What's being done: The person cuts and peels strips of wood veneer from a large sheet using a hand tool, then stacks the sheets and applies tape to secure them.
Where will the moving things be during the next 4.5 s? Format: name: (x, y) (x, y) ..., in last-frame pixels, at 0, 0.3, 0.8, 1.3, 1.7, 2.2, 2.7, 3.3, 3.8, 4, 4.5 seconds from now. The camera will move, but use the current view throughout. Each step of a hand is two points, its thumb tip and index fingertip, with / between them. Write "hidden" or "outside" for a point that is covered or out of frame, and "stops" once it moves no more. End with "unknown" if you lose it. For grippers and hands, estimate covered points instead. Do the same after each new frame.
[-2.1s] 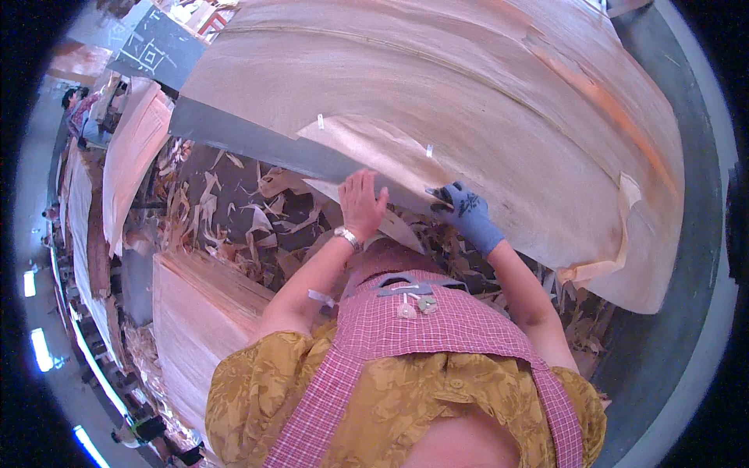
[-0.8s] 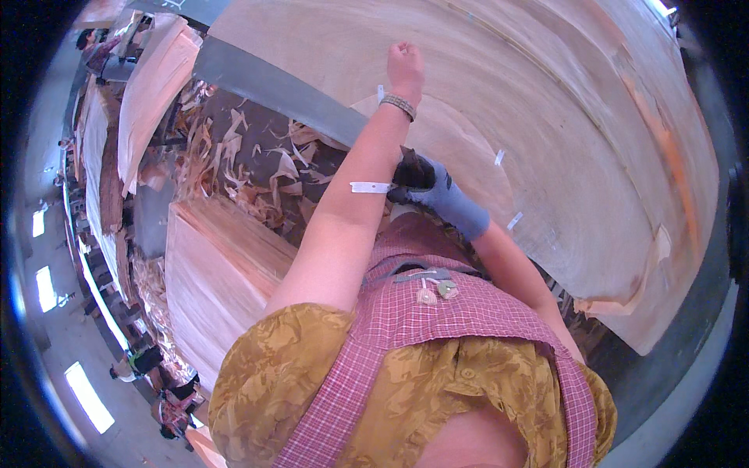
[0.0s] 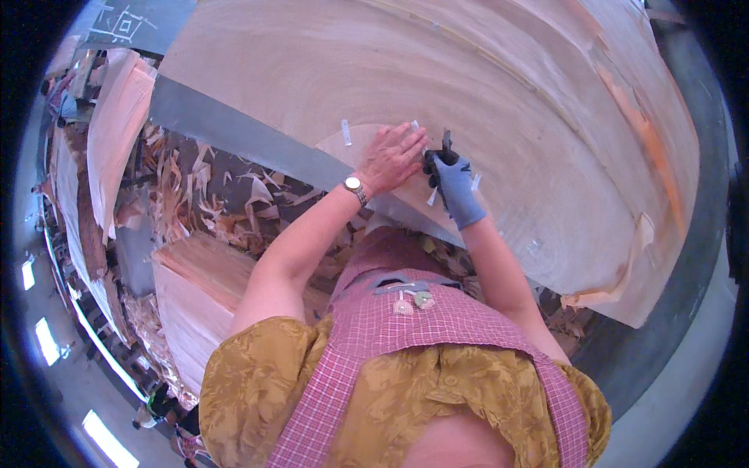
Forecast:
small dark utility knife: (447, 146) (453, 135) (512, 133) (569, 141) (585, 176) (579, 176) (583, 179) (545, 252) (556, 248) (555, 258) (560, 269)
large wood veneer sheet: (480, 105) (480, 105) (480, 105) (492, 84) (491, 71) (449, 67) (452, 64) (495, 71) (503, 84) (503, 95) (510, 88)
long thin bamboo stick: (503, 68) (503, 68) (503, 68) (506, 81) (497, 101) (437, 63) (454, 48) (451, 156) (471, 164) (471, 184) (471, 191)
white tape strip: (418, 131) (420, 142) (474, 187) (474, 187) (474, 187) (474, 187) (474, 187) hidden hidden hidden hidden
left hand: (418, 162)/(428, 140) (410, 161)/(423, 138) (425, 72)/(420, 40) (416, 73)/(406, 42) (403, 62)/(387, 39) (314, 52)/(286, 45) (351, 47)/(328, 26) (317, 139)/(294, 117) (358, 127)/(335, 98) (351, 130)/(328, 104) (364, 137)/(330, 112)
right hand: (431, 154)/(427, 159) (440, 154)/(441, 149) (507, 137)/(511, 126) (566, 131)/(569, 123) (578, 169)/(584, 166) (579, 171)/(585, 166) (581, 174)/(588, 169) (543, 249)/(551, 244) (557, 246)/(562, 239) (555, 257)/(561, 250) (559, 267)/(566, 257)

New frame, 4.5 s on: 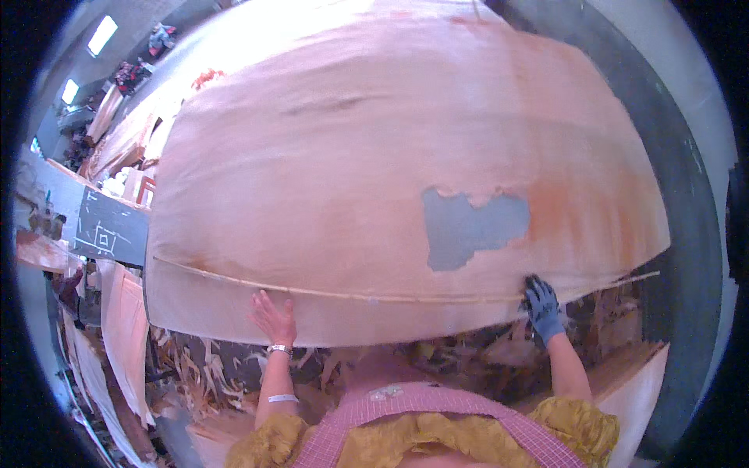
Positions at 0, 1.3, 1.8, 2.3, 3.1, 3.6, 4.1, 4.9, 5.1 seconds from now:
small dark utility knife: (528, 302) (466, 145) (313, 285) hidden hidden hidden hidden (352, 420) (354, 440)
large wood veneer sheet: (398, 187) (347, 195) stops
long thin bamboo stick: (398, 298) (342, 130) stops
broad veneer patch piece: hidden hidden (341, 323) (341, 323) (341, 323) (327, 319) (323, 347) (331, 415) (314, 412)
left hand: (290, 302)/(260, 293) (403, 408)/(390, 412) (413, 387)/(403, 387) (373, 355)/(363, 351) (347, 338)/(342, 342) (330, 340)/(329, 343) (356, 366)/(356, 365) (293, 433)/(291, 430) (281, 442)/(277, 434)
right hand: (526, 302)/(526, 288) (472, 140)/(464, 130) (312, 279)/(294, 285) (289, 296)/(280, 292) (280, 289)/(280, 278) (281, 292)/(276, 281) (290, 289)/(280, 290) (356, 424)/(321, 413) (355, 435)/(319, 436)

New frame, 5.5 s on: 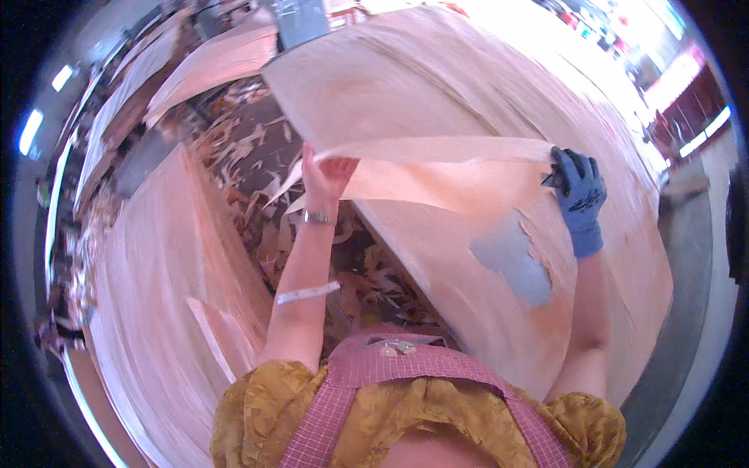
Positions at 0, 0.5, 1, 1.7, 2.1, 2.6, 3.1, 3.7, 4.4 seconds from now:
small dark utility knife: (554, 179) (622, 278) (561, 353) (526, 271) (489, 243) (447, 211) (471, 283) (561, 365) (471, 204)
broad veneer patch piece: (433, 170) (532, 185) (490, 253) (463, 245) (470, 256) stops
left hand: (304, 143)/(336, 136) (504, 143)/(513, 141) (457, 233)/(460, 234) (476, 263)/(485, 241) (455, 214)/(456, 188) (438, 201)/(444, 189) (473, 223)/(478, 206) (476, 233)/(483, 216) (474, 216)/(473, 183)
right hand: (557, 169)/(557, 149) (625, 275)/(632, 261) (555, 350)/(559, 336) (523, 276)/(526, 268) (490, 256)/(491, 245) (449, 228)/(453, 219) (475, 292)/(476, 284) (562, 370)/(561, 366) (467, 208)/(463, 204)

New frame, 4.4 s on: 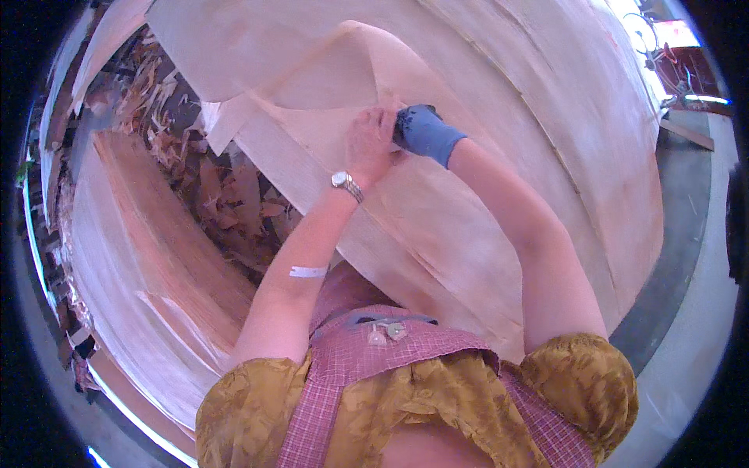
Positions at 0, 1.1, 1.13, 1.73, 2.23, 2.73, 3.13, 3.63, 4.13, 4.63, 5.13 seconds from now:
small dark utility knife: (400, 126) (510, 308) (508, 315) (493, 282) (493, 281) (507, 279) (450, 264) (452, 281) (534, 318) (544, 285) (543, 291)
broad veneer patch piece: (433, 181) (433, 181) (433, 181) (433, 181) (438, 203) (444, 212) (439, 208) (441, 208) (458, 214) stops
long looping veneer offcut: hidden hidden hidden hidden (344, 69) (285, 118) stops
white tape strip: (308, 271) (308, 271) (308, 271) (308, 271) (308, 271) (308, 271) (308, 271) (349, 256) (497, 293) (528, 261) (528, 285)
left hand: (401, 149)/(396, 103) (498, 273)/(530, 247) (498, 272)/(530, 247) (521, 202)/(527, 196) (281, 51)/(278, 36) (441, 188)/(451, 173) (439, 168)/(437, 161) (434, 159)/(428, 156) (478, 216)/(491, 200) (512, 262)/(529, 255) (517, 259)/(532, 254)
right hand: (394, 133)/(388, 127) (508, 316)/(515, 312) (505, 321)/(512, 317) (492, 287)/(500, 285) (494, 284)/(501, 283) (507, 283)/(510, 285) (434, 280)/(442, 260) (430, 316)/(422, 301) (520, 324)/(512, 324) (534, 280)/(528, 278) (529, 296)/(525, 295)

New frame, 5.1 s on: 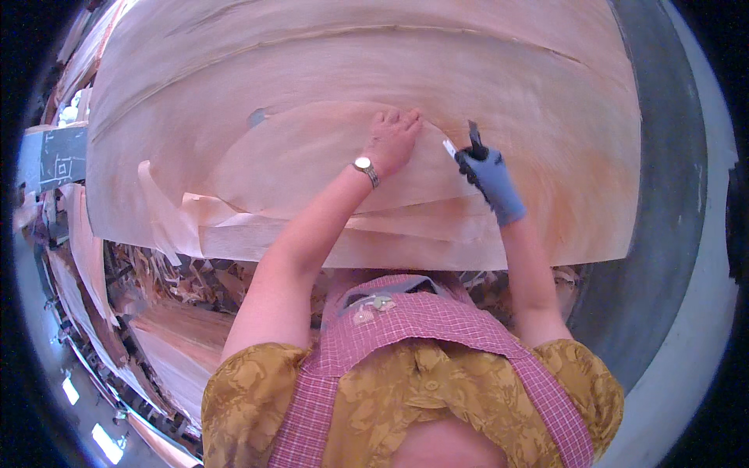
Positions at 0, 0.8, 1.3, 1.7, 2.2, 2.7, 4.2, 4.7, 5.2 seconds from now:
small dark utility knife: (475, 139) (436, 163) (219, 144) (192, 171) (235, 125) (366, 112) (257, 119) (320, 109) (249, 114)
long looping veneer offcut: (173, 220) (173, 220) (173, 220) (173, 220) (166, 212) (149, 99) (226, 114) (226, 117) (220, 117)
white tape strip: (449, 149) (418, 119) stops
left hand: (408, 139)/(420, 120) (364, 197)/(359, 174) (275, 187)/(245, 171) (268, 192)/(254, 179) (160, 227)/(166, 224) (200, 78)/(200, 74) (238, 128)/(231, 115) (248, 123)/(225, 119) (250, 124)/(214, 116)
right hand: (462, 157)/(461, 160) (418, 178)/(417, 176) (219, 162)/(230, 147) (192, 192)/(199, 168) (230, 145)/(236, 145) (349, 127)/(348, 129) (269, 125)/(269, 116) (328, 107)/(327, 103) (256, 107)/(253, 107)

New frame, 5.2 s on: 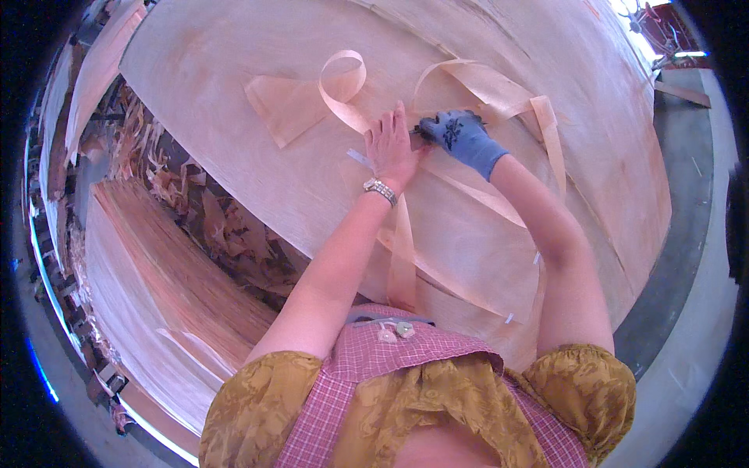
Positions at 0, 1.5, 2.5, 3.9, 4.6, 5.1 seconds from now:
small dark utility knife: (423, 132) (453, 182) (454, 170) (376, 88) (174, 61) (180, 63)
long looping veneer offcut: (410, 117) (358, 78) (329, 98) (247, 71) (169, 39) (169, 39)
left hand: (422, 147)/(398, 104) (258, 14)/(262, 7) (354, 124)/(367, 104) (282, 117)/(295, 107) (178, 80)/(187, 47) (179, 81)/(197, 51)
right hand: (436, 134)/(431, 129) (461, 189)/(469, 163) (459, 180)/(468, 158) (380, 107)/(376, 89) (172, 67)/(176, 64) (185, 67)/(184, 60)

